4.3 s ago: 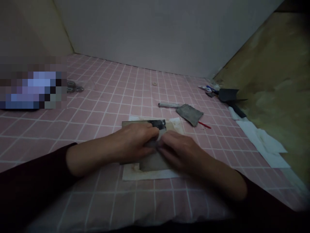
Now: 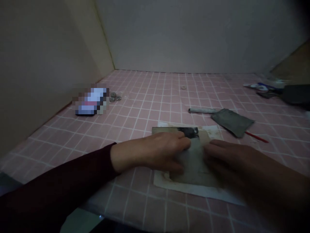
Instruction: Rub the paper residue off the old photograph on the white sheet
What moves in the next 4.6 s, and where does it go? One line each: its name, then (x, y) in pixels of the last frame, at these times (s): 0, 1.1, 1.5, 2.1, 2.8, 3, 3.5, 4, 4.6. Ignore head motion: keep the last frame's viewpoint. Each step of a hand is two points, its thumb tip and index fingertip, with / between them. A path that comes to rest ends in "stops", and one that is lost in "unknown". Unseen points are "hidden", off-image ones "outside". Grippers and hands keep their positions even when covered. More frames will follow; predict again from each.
right hand: (202, 159)/(208, 168) (200, 159)/(205, 166) (202, 160)/(207, 168) (205, 159)/(211, 166) (200, 156)/(205, 162) (204, 156)/(205, 163) (200, 155)/(203, 160) (203, 156)/(212, 163) (200, 153)/(203, 159)

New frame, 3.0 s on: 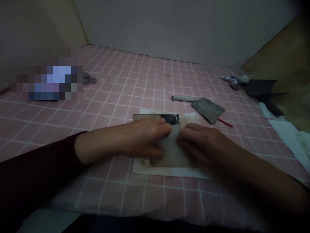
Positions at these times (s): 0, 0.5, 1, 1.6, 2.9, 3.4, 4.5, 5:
right hand: (182, 141)/(182, 148) (179, 141)/(181, 145) (182, 142)/(188, 147) (179, 139)/(181, 144) (184, 140)/(190, 146) (181, 139)/(185, 144) (185, 140)/(187, 144) (188, 136)/(187, 136)

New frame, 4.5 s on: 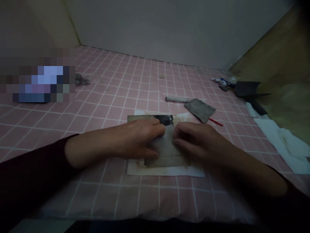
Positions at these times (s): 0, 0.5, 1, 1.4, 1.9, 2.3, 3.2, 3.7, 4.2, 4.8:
right hand: (179, 140)/(181, 144) (181, 136)/(180, 136) (180, 134)/(177, 130) (178, 137)/(178, 136) (173, 138)/(174, 140) (176, 142)/(180, 146) (177, 139)/(181, 143) (178, 141)/(183, 145) stops

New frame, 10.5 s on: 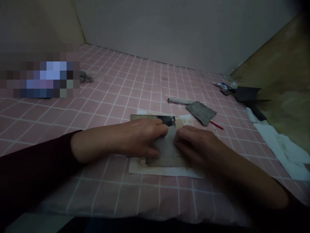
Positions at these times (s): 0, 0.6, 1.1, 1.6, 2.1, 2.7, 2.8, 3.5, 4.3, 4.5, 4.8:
small cream-white ring: hidden hidden hidden (184, 144) (186, 139) (185, 138) (185, 137) hidden hidden hidden hidden
right hand: (179, 143)/(183, 148) (176, 140)/(179, 146) (176, 142)/(180, 148) (184, 139)/(185, 142) (184, 135)/(182, 137) (183, 139)/(182, 137) (183, 138)/(182, 137) (178, 139)/(173, 141) (178, 141)/(183, 145) (177, 142)/(181, 147) (178, 144)/(183, 148)

